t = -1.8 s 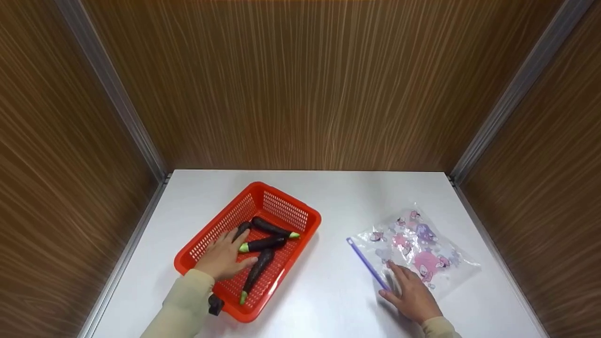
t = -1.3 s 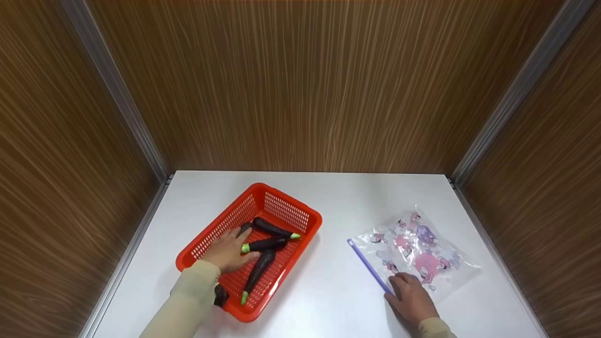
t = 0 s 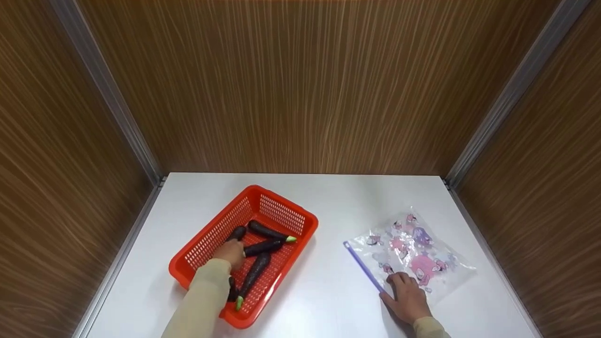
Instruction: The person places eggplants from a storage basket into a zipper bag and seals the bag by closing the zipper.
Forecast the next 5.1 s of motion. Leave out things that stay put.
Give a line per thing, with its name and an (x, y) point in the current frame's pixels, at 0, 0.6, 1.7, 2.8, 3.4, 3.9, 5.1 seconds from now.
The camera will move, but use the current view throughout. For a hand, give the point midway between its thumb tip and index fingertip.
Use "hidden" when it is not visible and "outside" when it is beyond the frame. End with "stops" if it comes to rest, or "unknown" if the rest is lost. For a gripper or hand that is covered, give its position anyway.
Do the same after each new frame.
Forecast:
dark purple eggplant: (261, 248) (261, 247) (260, 237) (312, 243) (332, 262) (336, 273) (336, 293)
left hand: (250, 252) (249, 254) (251, 239) (300, 251) (321, 270) (324, 282) (326, 302)

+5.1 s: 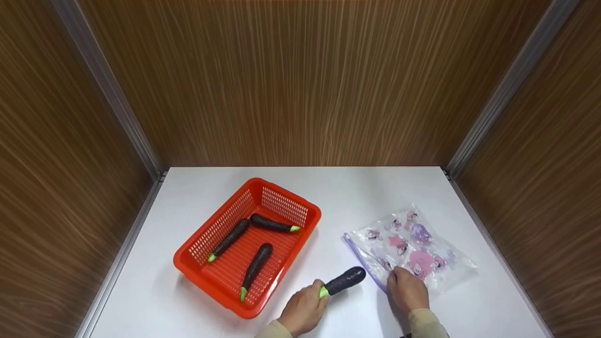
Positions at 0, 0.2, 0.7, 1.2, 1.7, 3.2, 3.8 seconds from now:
dark purple eggplant: (342, 283) (342, 280) (345, 277) (348, 278) (357, 282) (357, 272) (352, 263)
clear zipper bag with cartoon print: (409, 252) (412, 251) (399, 250) (381, 249) (377, 250) (368, 251) (366, 252)
left hand: (331, 292) (331, 288) (334, 286) (337, 286) (345, 286) (347, 278) (343, 279)
right hand: (396, 275) (396, 273) (390, 277) (382, 278) (382, 277) (377, 272) (374, 271)

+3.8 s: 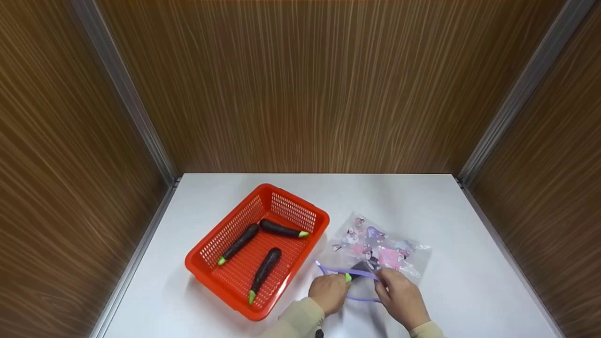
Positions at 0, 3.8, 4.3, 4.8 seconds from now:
dark purple eggplant: (360, 269) (335, 241) (341, 249) (346, 254)
clear zipper bag with cartoon print: (374, 258) (357, 265) stops
left hand: (350, 285) (341, 300) (357, 267) (371, 287)
right hand: (381, 277) (376, 289) (382, 288) (387, 287)

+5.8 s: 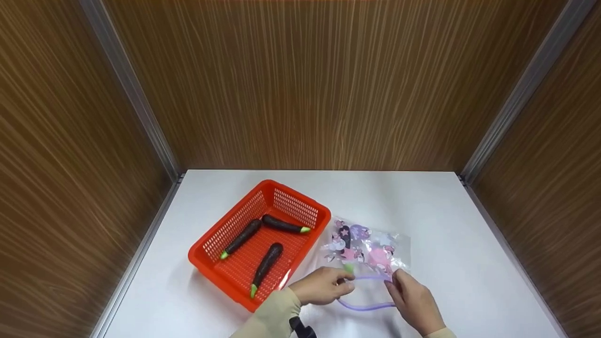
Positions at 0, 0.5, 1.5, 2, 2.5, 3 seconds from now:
left hand: (360, 281) (352, 274) (306, 250) (286, 243) (275, 234) (273, 232)

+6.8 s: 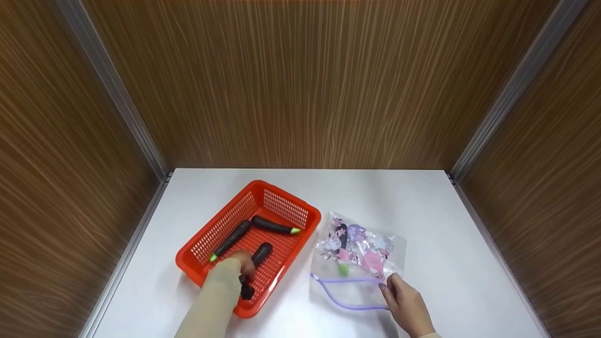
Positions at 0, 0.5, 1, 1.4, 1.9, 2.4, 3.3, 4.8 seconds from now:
dark purple eggplant: hidden hidden hidden (252, 263) (256, 254) (258, 241) (262, 232) (297, 245)
right hand: (390, 285) (389, 283) (390, 283) (390, 283) (391, 283) (391, 283) (391, 281) (389, 270)

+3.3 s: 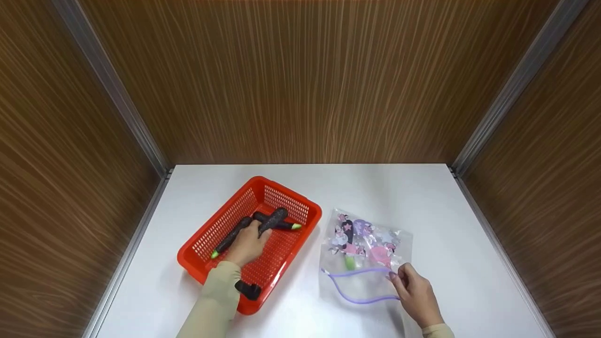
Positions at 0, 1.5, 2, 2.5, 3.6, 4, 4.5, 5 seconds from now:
dark purple eggplant: (266, 226) (305, 238) (320, 246) (330, 259) (342, 272) (342, 273) (345, 273) (348, 272)
left hand: (273, 226) (309, 233) (321, 243) (331, 256) (343, 269) (348, 270) (353, 271) (355, 269)
right hand: (400, 274) (398, 263) (391, 257) (389, 255) (384, 255) (381, 256) stops

